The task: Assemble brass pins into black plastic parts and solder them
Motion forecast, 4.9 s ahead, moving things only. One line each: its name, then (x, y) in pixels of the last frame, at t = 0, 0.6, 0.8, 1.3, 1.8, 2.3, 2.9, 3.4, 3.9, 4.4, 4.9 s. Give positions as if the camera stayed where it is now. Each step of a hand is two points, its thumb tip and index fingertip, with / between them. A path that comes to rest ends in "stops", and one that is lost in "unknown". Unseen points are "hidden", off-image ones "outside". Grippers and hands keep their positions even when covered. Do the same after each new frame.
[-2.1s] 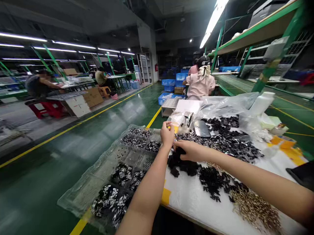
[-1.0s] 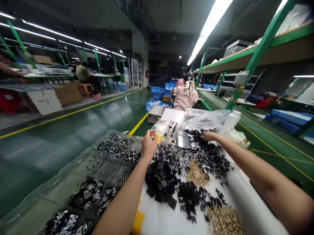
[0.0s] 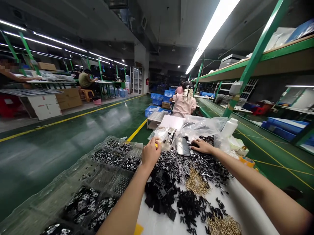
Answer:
black plastic housing: hidden hidden hidden hidden hidden hidden hidden hidden hidden (186, 166) (198, 162)
handful of flat black plastic pieces: (195, 144) (197, 145) (200, 144) (207, 140) (171, 171) (169, 181) (175, 184) hidden hidden hidden hidden
left hand: (158, 144)/(159, 141) (157, 144)/(158, 141) (158, 144)/(159, 141) (151, 136)/(151, 133) (161, 180)/(156, 169) (166, 182)/(160, 169) (175, 176)/(174, 165) (178, 182)/(179, 167) (180, 172)/(183, 172) (184, 174)/(184, 170) (198, 164)/(196, 161)
right hand: (193, 147)/(193, 143) (194, 148)/(196, 143) (196, 146)/(197, 144) (201, 138)/(201, 137) (166, 175)/(165, 166) (168, 184)/(161, 172) (194, 197)/(185, 192) (218, 174)/(210, 172) (228, 176)/(220, 174) (224, 179)/(218, 177) (222, 181)/(217, 178)

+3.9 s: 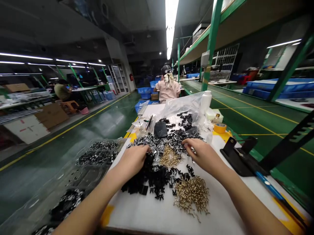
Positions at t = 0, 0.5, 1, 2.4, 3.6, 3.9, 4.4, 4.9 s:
black plastic housing: hidden (152, 149) (159, 142) (167, 144) (169, 152) (169, 154) (172, 152) (171, 151)
small black and silver insert: hidden hidden (183, 151) (176, 148) (177, 155) (171, 158) hidden hidden
left hand: (144, 156)/(149, 155) (148, 157)/(151, 153) (157, 144)/(160, 141) (169, 147)/(171, 144) (171, 153)/(170, 151) (172, 158)/(175, 150) (170, 153)/(174, 148) (169, 151)/(171, 147)
right hand: (186, 147)/(182, 147) (186, 150)/(182, 150) (185, 153)/(182, 152) (178, 149)/(175, 146) (178, 159)/(176, 153) (177, 164)/(170, 157) (181, 161)/(172, 154) (181, 159)/(173, 153)

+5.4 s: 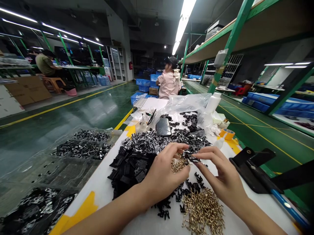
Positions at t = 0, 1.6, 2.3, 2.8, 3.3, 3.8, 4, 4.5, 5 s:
blue-handled soldering iron: (276, 195) outside outside outside outside outside outside outside outside
black plastic housing: (188, 155) (198, 178) (198, 181) (199, 183) (199, 184) (198, 180) (197, 179) (197, 179) (199, 183)
left hand: (191, 166)/(192, 151) (198, 185)/(202, 167) (197, 188)/(201, 171) (197, 189)/(202, 171) (199, 189)/(202, 173) (199, 186)/(200, 171) (198, 186)/(199, 170) (199, 185)/(199, 171) (200, 189)/(202, 173)
right hand: (200, 164)/(194, 159) (303, 208)/(283, 205) outside outside outside outside outside outside outside

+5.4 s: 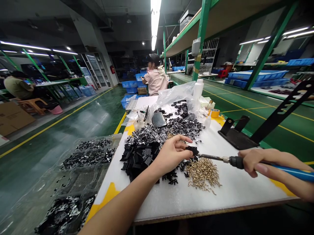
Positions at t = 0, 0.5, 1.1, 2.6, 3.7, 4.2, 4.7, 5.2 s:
blue-handled soldering iron: (260, 166) (255, 165) (256, 166) hidden (255, 147) stops
black plastic housing: (193, 151) (193, 153) (193, 153) (184, 140) (183, 135) (183, 138) (184, 140) (186, 143)
small black and silver insert: hidden hidden hidden hidden hidden (198, 141) (199, 134) (189, 143)
left hand: (193, 155)/(193, 144) (193, 158)/(193, 146) (195, 156)/(193, 145) (186, 140)/(183, 137) (184, 138)/(182, 135) (186, 142)/(184, 135) (189, 145)/(187, 136) (192, 148)/(190, 137)
right hand: (252, 163)/(252, 178) (247, 164)/(248, 177) (246, 166)/(246, 178) unknown

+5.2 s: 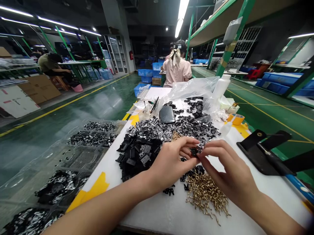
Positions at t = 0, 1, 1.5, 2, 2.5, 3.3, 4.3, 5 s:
black plastic housing: (195, 151) (198, 151) (195, 145) (196, 147) (194, 148) (197, 146) (198, 149) (195, 149)
left hand: (201, 160)/(202, 145) (205, 161)/(204, 144) (197, 153)/(198, 140) (198, 154)/(199, 142) (197, 155)/(198, 145) (199, 154)/(197, 141) (198, 149)/(198, 145) (197, 149)/(197, 145)
right hand: (205, 158)/(201, 158) (206, 149)/(205, 147) (203, 152)/(199, 144) (205, 154)/(199, 147) (202, 156)/(199, 148) (203, 154)/(198, 142) (204, 158)/(197, 142) (204, 159)/(198, 147)

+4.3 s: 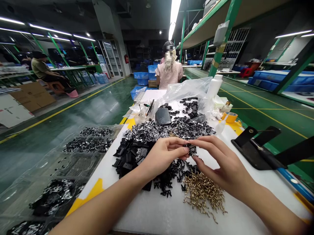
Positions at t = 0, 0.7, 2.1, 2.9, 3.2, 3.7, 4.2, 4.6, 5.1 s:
blue-handled soldering iron: (285, 173) (285, 173) (285, 173) (286, 177) (291, 182) outside (296, 210) (308, 215) (312, 222)
black plastic housing: (191, 149) (190, 150) (193, 151) (193, 157) (190, 155) (188, 152) (189, 156) (192, 158) (193, 161)
left hand: (192, 150)/(192, 146) (191, 150)/(191, 145) (188, 155)/(191, 143) (193, 162)/(196, 156) (192, 161)/(194, 148) (191, 156)/(190, 145) (192, 160)/(190, 148) (194, 164)/(193, 151) (194, 166)/(193, 153)
right hand: (198, 158)/(190, 143) (198, 159)/(191, 148) (198, 159)/(194, 152) (295, 166)/(264, 154) (300, 179)/(276, 175) (284, 202)/(271, 198) (268, 203)/(261, 213) (285, 208)/(275, 222) (292, 215)/(278, 227)

